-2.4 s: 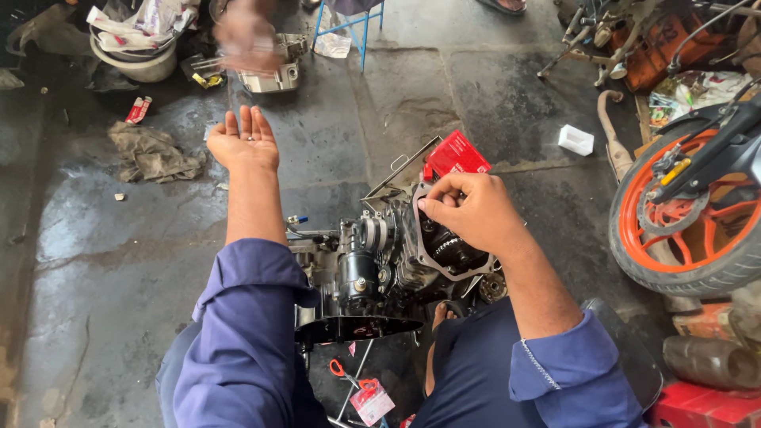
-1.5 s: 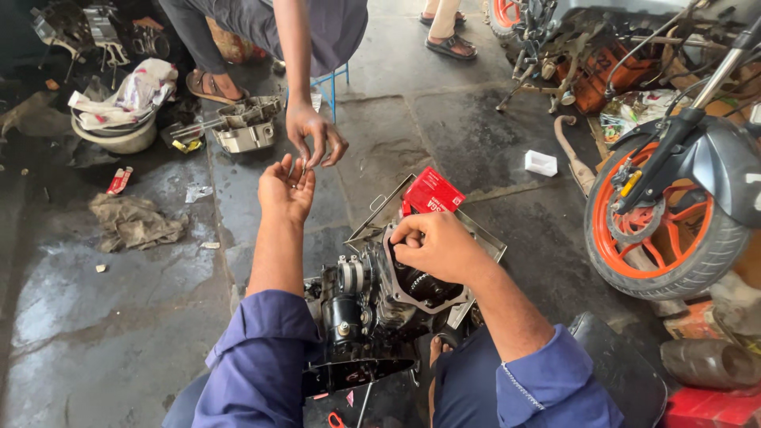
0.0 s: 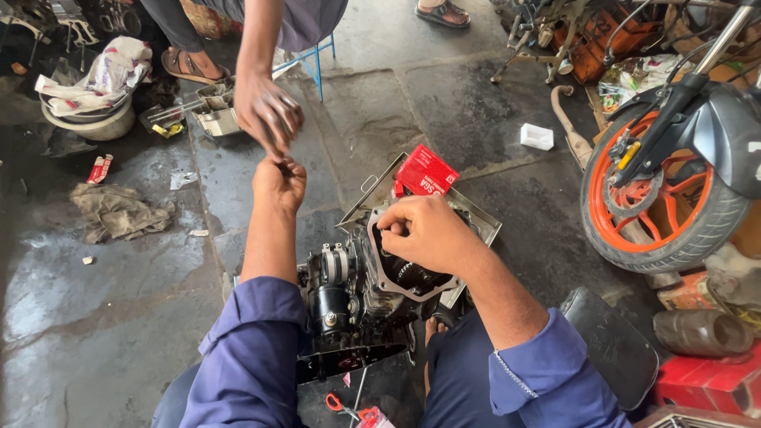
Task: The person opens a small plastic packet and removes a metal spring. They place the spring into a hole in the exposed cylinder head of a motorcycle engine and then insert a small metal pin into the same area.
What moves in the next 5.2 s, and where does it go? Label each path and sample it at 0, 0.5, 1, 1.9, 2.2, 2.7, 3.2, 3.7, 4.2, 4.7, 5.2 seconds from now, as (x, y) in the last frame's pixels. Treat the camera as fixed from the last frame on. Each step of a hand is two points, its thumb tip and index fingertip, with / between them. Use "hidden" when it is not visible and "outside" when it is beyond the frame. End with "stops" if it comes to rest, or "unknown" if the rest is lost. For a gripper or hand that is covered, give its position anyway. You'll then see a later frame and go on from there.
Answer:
left hand: (281, 142)/(279, 141) (265, 159)/(279, 166) (225, 197)/(240, 221) (180, 204)/(202, 223) stops

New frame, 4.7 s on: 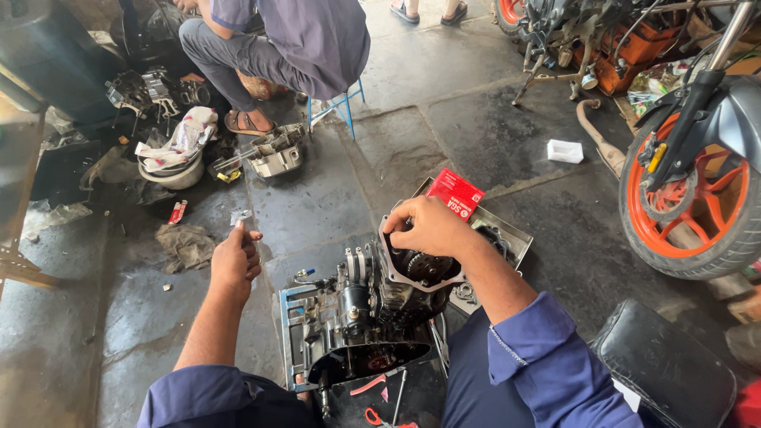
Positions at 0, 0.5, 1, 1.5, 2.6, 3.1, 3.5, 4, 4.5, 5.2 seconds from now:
left hand: (239, 223)/(257, 239) (237, 224)/(255, 240) (237, 227)/(255, 242) (235, 226)/(255, 243) (240, 227)/(258, 242) (236, 227)/(255, 243) (239, 225)/(257, 242) (334, 226)/(340, 235) (387, 251)/(382, 245) (390, 241)/(386, 240)

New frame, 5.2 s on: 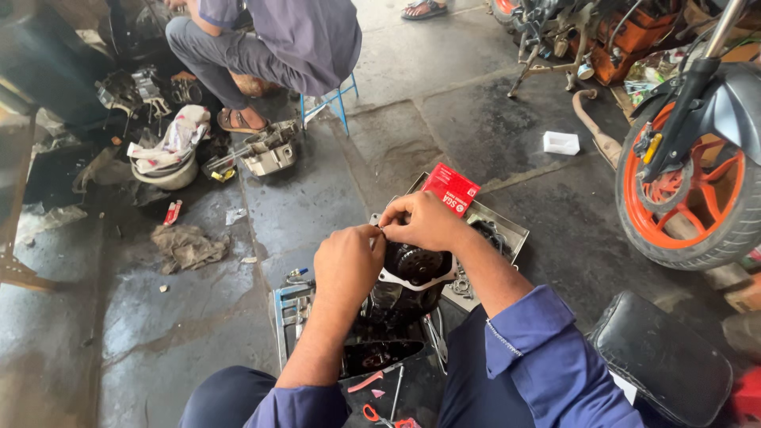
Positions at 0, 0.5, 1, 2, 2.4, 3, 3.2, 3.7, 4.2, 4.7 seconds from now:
small threaded metal pin: (382, 231) (381, 231) hidden hidden hidden (377, 225) (378, 224) (389, 202) (434, 183) (474, 183)
left hand: (380, 236)/(376, 236) (378, 236)/(375, 233) (390, 246)/(384, 246) (368, 216)/(366, 220) (365, 218)/(365, 221) (376, 223)/(373, 223) (378, 223)/(375, 223) (346, 200)/(359, 200) (317, 214)/(324, 207) (323, 213)/(322, 199)
right hand: (387, 233)/(384, 226) (383, 232)/(387, 224) (386, 234)/(387, 227) (386, 234)/(380, 227) (380, 233)/(376, 220) (379, 230)/(386, 220) (383, 232)/(389, 223) (389, 206)/(397, 203) (437, 174)/(432, 156) (482, 171)/(475, 165)

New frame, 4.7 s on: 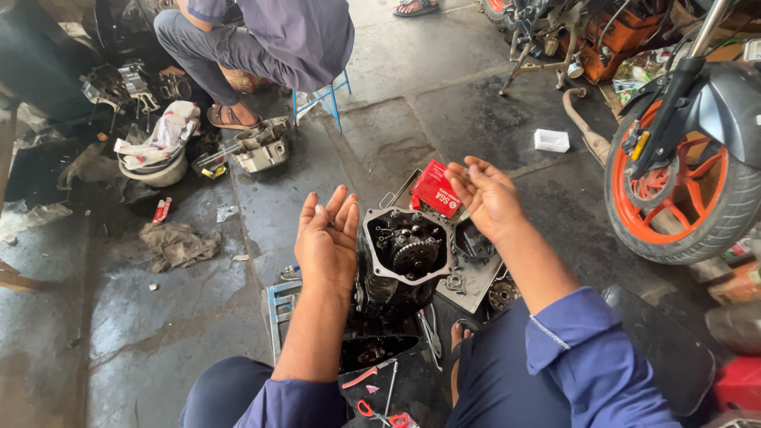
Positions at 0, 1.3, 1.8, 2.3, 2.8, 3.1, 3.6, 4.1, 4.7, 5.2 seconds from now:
small threaded metal pin: (466, 178) hidden hidden hidden (432, 236) stops
left hand: (317, 208)/(315, 195) (310, 206)/(323, 196) (294, 204)/(310, 205) (259, 229)/(269, 252) (221, 238)/(237, 260) (228, 239)/(243, 265) (238, 233)/(255, 255) stops
right hand: (474, 167)/(467, 161) (469, 204)/(459, 207) (495, 252)/(475, 246) (467, 201)/(463, 198) (430, 234)/(442, 232) (437, 240)/(447, 241) (440, 246)/(435, 237) stops

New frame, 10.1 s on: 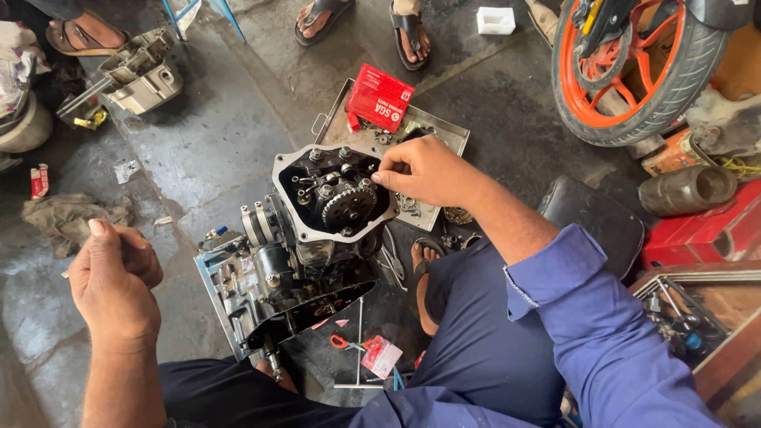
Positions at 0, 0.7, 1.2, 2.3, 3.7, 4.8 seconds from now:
left hand: (93, 223)/(139, 250) (99, 223)/(144, 250) (97, 222)/(142, 248) (99, 221)/(146, 246) (93, 223)/(143, 254) (309, 266)/(352, 253)
right hand: (379, 181)/(384, 177) (380, 178)/(385, 176) (378, 180)/(382, 177) (382, 184)/(378, 175) (431, 145)/(431, 129) (336, 297)/(339, 289)

